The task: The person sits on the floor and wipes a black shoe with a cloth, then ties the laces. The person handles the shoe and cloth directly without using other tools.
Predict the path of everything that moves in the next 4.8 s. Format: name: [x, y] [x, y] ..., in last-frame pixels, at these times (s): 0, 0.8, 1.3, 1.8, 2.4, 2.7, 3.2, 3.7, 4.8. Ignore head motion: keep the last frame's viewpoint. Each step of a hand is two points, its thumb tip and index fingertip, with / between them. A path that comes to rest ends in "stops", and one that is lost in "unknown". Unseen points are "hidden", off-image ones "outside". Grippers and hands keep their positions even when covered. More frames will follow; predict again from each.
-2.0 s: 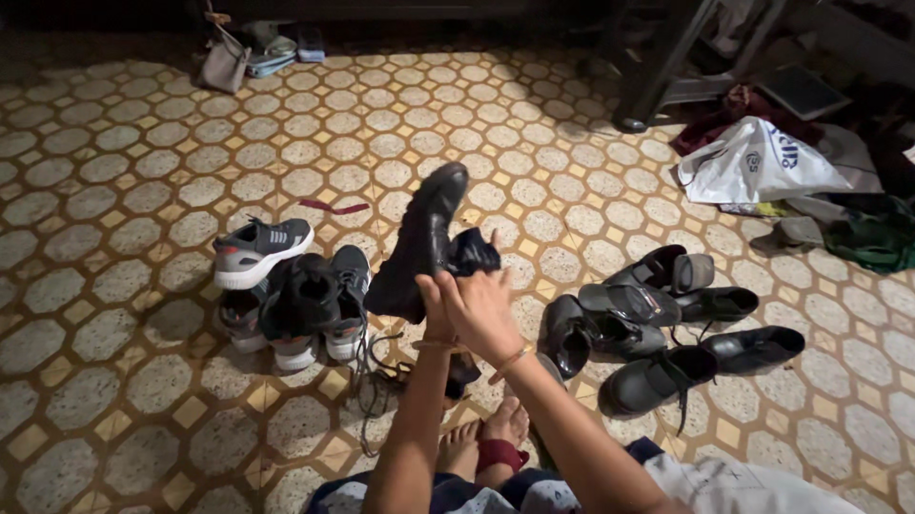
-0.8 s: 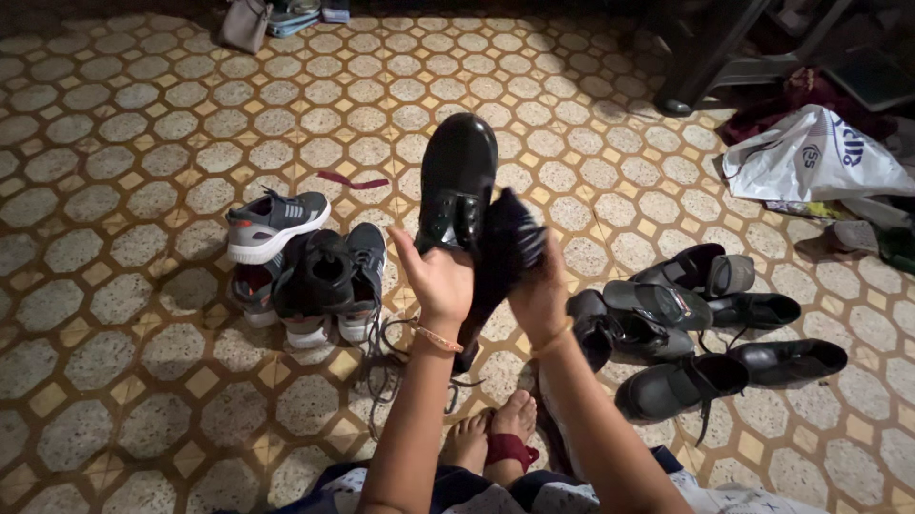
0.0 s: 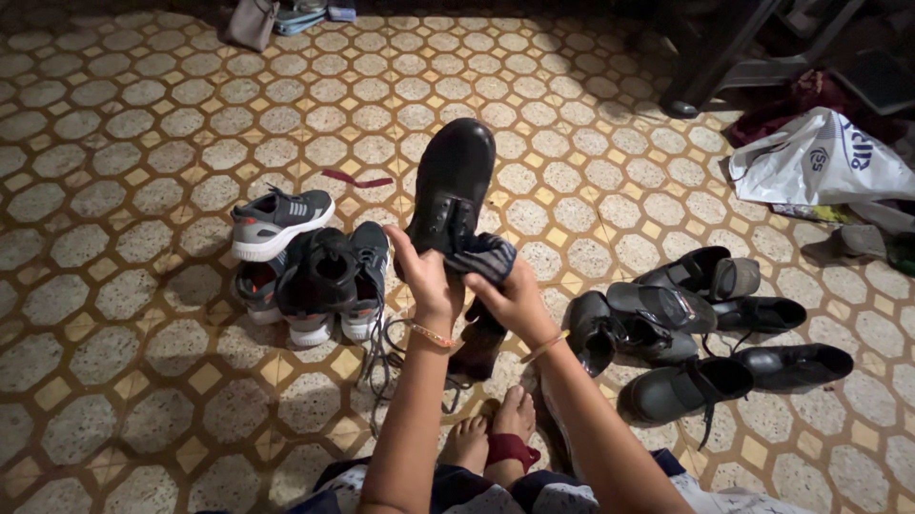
black leather lace-up shoe: [452, 188] [487, 212] [503, 203] [463, 209] [464, 233] [460, 235] [454, 247] [466, 256] [517, 220]
dark striped cloth: [483, 263] [525, 221] [531, 234] [504, 240] [530, 234] [526, 239] [511, 234] [538, 228] [575, 223]
left hand: [388, 230]/[445, 211] [453, 234]/[482, 222] [457, 235]/[516, 219] [471, 234]/[499, 232] [501, 243]/[486, 215] [506, 246]/[489, 218] [493, 242]/[491, 216] [506, 251]/[505, 238] [553, 267]/[530, 250]
right hand: [466, 278]/[467, 261] [512, 261]/[506, 262] [530, 264]/[523, 242] [533, 258]/[518, 273] [500, 242]/[505, 221] [502, 244]/[504, 224] [502, 256]/[485, 233] [523, 241]/[511, 224] [557, 224]/[559, 212]

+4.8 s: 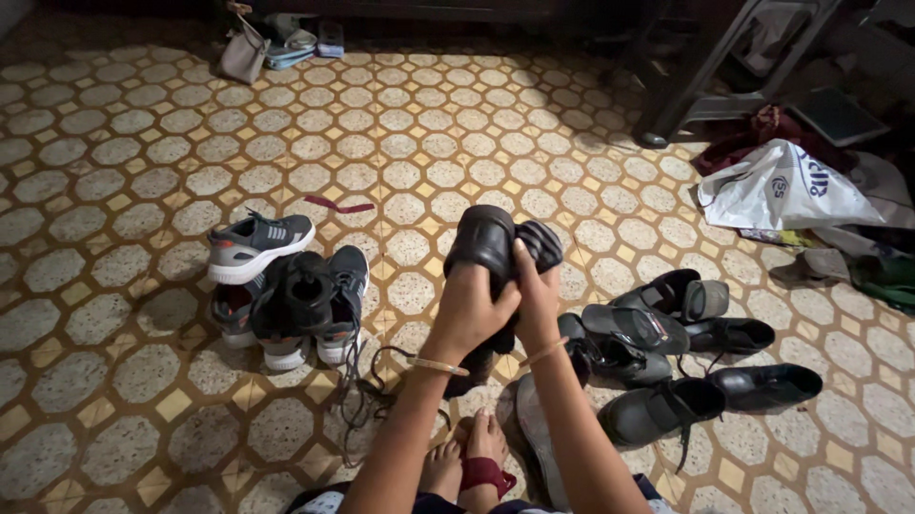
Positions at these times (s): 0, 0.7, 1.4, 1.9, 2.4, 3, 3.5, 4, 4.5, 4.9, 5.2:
black leather lace-up shoe: [482, 243] [437, 254] [464, 266] [455, 209] [473, 196] [420, 177] [432, 176] [412, 168] [545, 249] [534, 259] [543, 254]
dark striped cloth: [538, 246] [519, 252] [542, 263] [535, 242] [521, 262] [478, 270] [495, 254] [465, 310] [608, 228] [603, 240] [623, 248]
left hand: [515, 287]/[495, 271] [477, 246]/[469, 271] [508, 262]/[501, 285] [491, 282]/[483, 287] [487, 244]/[484, 274] [423, 207]/[416, 246] [452, 222]/[444, 254] [425, 209]/[416, 241] [554, 313]/[527, 324] [528, 313]/[526, 316] [541, 284]/[537, 284]
right hand: [520, 247]/[522, 235] [498, 264]/[501, 248] [526, 260]/[528, 261] [520, 234]/[516, 229] [505, 259]/[506, 256] [452, 278]/[455, 270] [470, 267]/[473, 253] [463, 307]/[469, 298] [597, 243]/[594, 228] [596, 237]/[610, 226] [610, 244]/[612, 238]

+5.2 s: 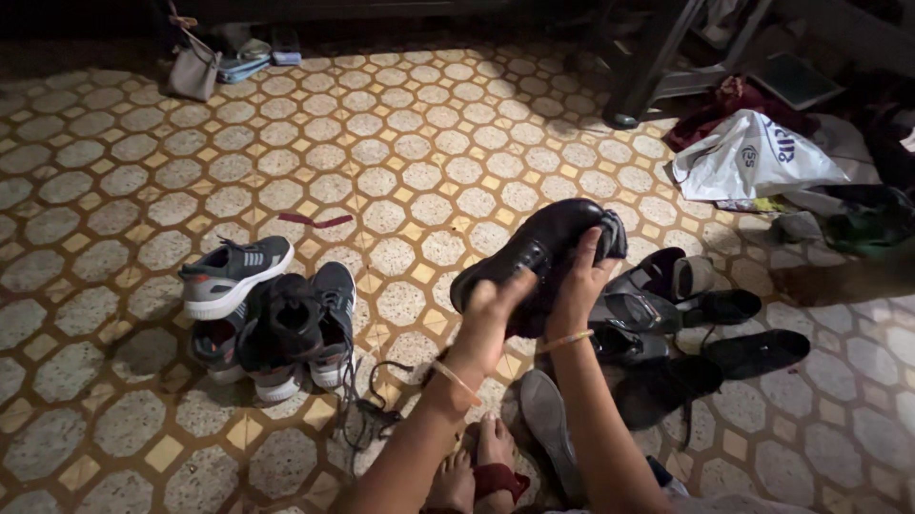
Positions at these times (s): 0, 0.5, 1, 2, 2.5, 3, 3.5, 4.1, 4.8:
black leather lace-up shoe: [529, 254] [476, 265] [491, 305] [463, 309] [498, 275] [446, 249] [464, 282] [405, 286] [441, 284]
dark striped cloth: [608, 238] [591, 215] [572, 220] [514, 260] [579, 261] [450, 259] [543, 222] [417, 282] [479, 272]
left hand: [530, 286]/[526, 285] [487, 264]/[499, 254] [531, 312]/[527, 306] [472, 301]/[497, 281] [424, 261]/[497, 256] [393, 260]/[440, 252] [504, 282]/[516, 274] [461, 295]/[459, 267] [478, 289]/[474, 272]
right hand: [594, 236]/[594, 229] [581, 238]/[598, 218] [576, 224]/[601, 207] [520, 246]/[532, 229] [631, 242]/[594, 218] [459, 274]/[449, 269] [538, 249]/[540, 214] [441, 312]/[410, 280] [480, 283]/[477, 266]

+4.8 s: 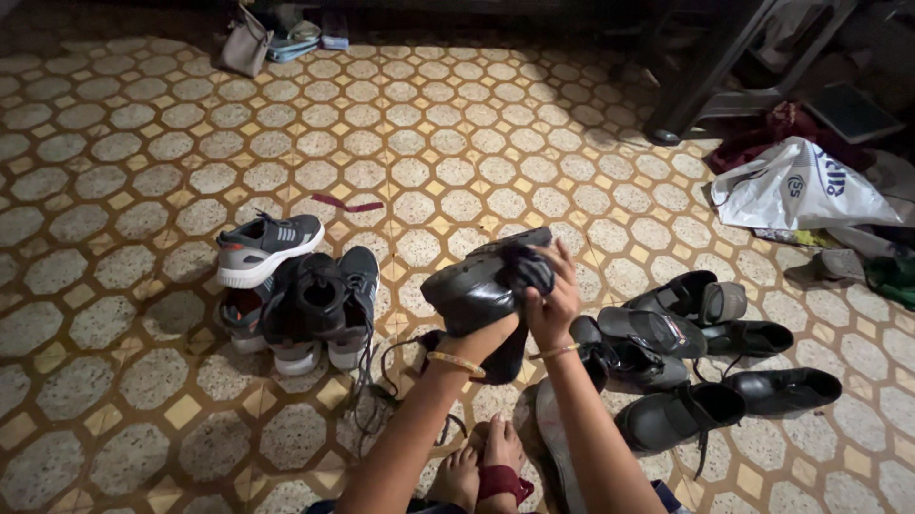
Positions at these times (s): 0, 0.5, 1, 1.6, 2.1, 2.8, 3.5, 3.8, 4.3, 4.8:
black leather lace-up shoe: [482, 281] [447, 252] [473, 236] [518, 247] [518, 234] [530, 245] [540, 268] [548, 275] [555, 288] [535, 301]
dark striped cloth: [526, 273] [535, 268] [570, 260] [559, 239] [562, 232] [583, 242] [608, 254] [621, 251] [637, 258] [629, 258]
left hand: [519, 290]/[516, 273] [481, 255]/[481, 264] [464, 234]/[473, 229] [476, 243]/[515, 233] [510, 251]/[526, 250] [526, 271]/[552, 282] [553, 301]/[566, 296] [554, 301]/[565, 295] [588, 320]/[584, 309] [566, 338]/[558, 343]
right hand: [528, 283]/[524, 267] [589, 239]/[562, 234] [582, 242]/[564, 221] [563, 248]/[546, 230] [555, 251]/[550, 236] [569, 251]/[564, 238] [581, 253]/[572, 256] [607, 255]/[591, 254] [621, 247]/[612, 249] [612, 241]/[600, 254]

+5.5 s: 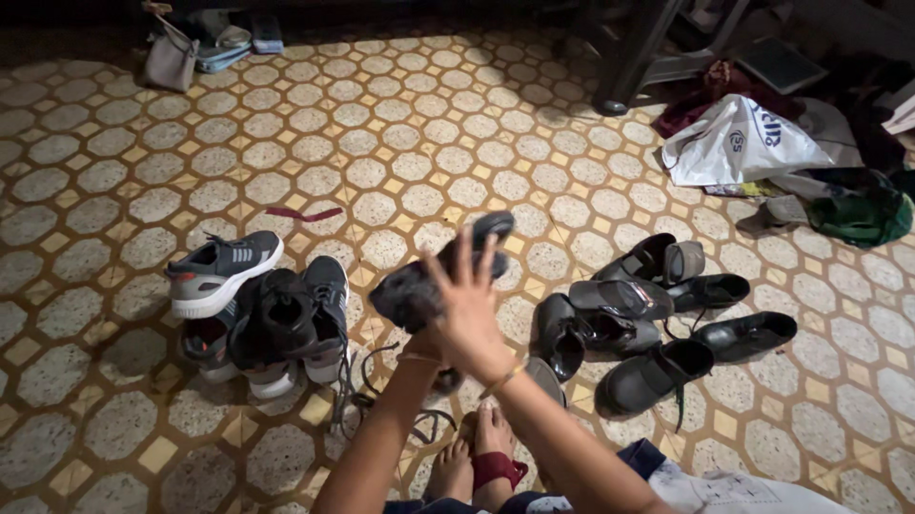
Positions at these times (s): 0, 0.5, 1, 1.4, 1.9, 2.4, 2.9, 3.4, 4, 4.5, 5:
black leather lace-up shoe: [443, 271] [448, 285] [453, 285] [469, 275] [447, 250] [419, 236] [460, 255] [357, 221] [423, 198] [431, 227] [447, 261]
dark striped cloth: [412, 297] [517, 254] [499, 250] [535, 249] [491, 228] [418, 276] [494, 252] [435, 298] [444, 332] [476, 299] [447, 273]
left hand: [478, 285]/[480, 266] [487, 291]/[488, 278] [496, 304]/[491, 310] [460, 263]/[480, 257] [426, 255]/[437, 238] [369, 265]/[401, 244] [440, 268]/[469, 258] [277, 239]/[342, 196] [452, 244]/[460, 244] [445, 238]/[432, 250] [413, 235]/[445, 254]
right hand: [436, 301]/[426, 247] [497, 243]/[515, 206] [526, 233]/[516, 201] [577, 225]/[530, 218] [474, 268]/[473, 223] [424, 308]/[411, 257] [492, 276]/[472, 230] [486, 258]/[449, 249] [488, 233]/[449, 237] [511, 222]/[475, 234] [438, 267]/[438, 239]

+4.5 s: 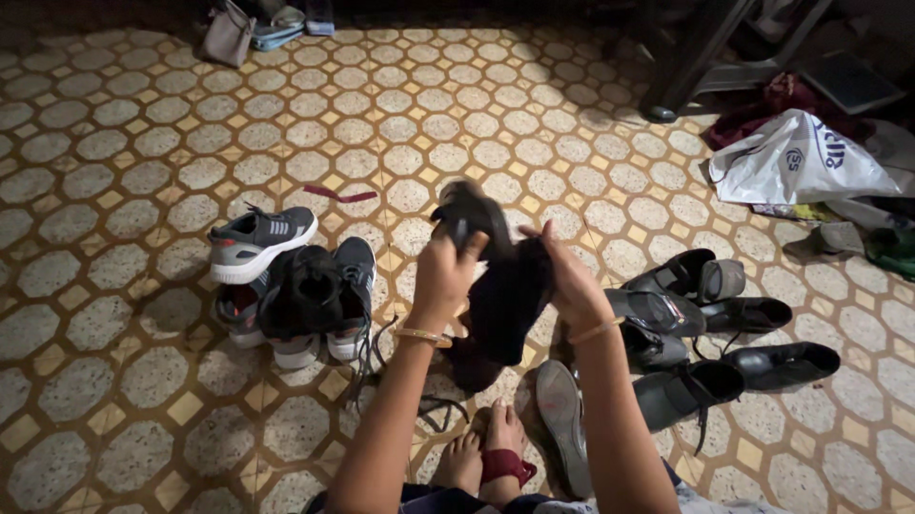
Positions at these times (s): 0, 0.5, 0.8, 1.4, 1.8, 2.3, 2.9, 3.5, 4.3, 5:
black leather lace-up shoe: [472, 226] [484, 261] [486, 296] [484, 268] [451, 241] [458, 303] [469, 305] [474, 305] [481, 308] [499, 309]
dark striped cloth: [509, 300] [484, 272] [520, 251] [481, 273] [469, 316] [533, 299] [495, 341] [499, 308] [502, 290] [546, 267]
left hand: [486, 238]/[470, 248] [453, 233]/[482, 254] [514, 261]/[518, 277] [446, 241]/[473, 258] [414, 218]/[439, 226] [455, 234]/[448, 278] [444, 240]/[465, 275] [451, 241]/[469, 282] [464, 259]/[486, 283] [477, 277]/[487, 309]
right hand: [551, 228]/[513, 237] [476, 265]/[478, 238] [526, 250]/[534, 237] [484, 278]/[495, 246] [492, 283]/[487, 274] [587, 227]/[548, 246] [491, 273]/[494, 275] [495, 277]/[490, 239] [507, 246]/[489, 221] [565, 232]/[536, 246]

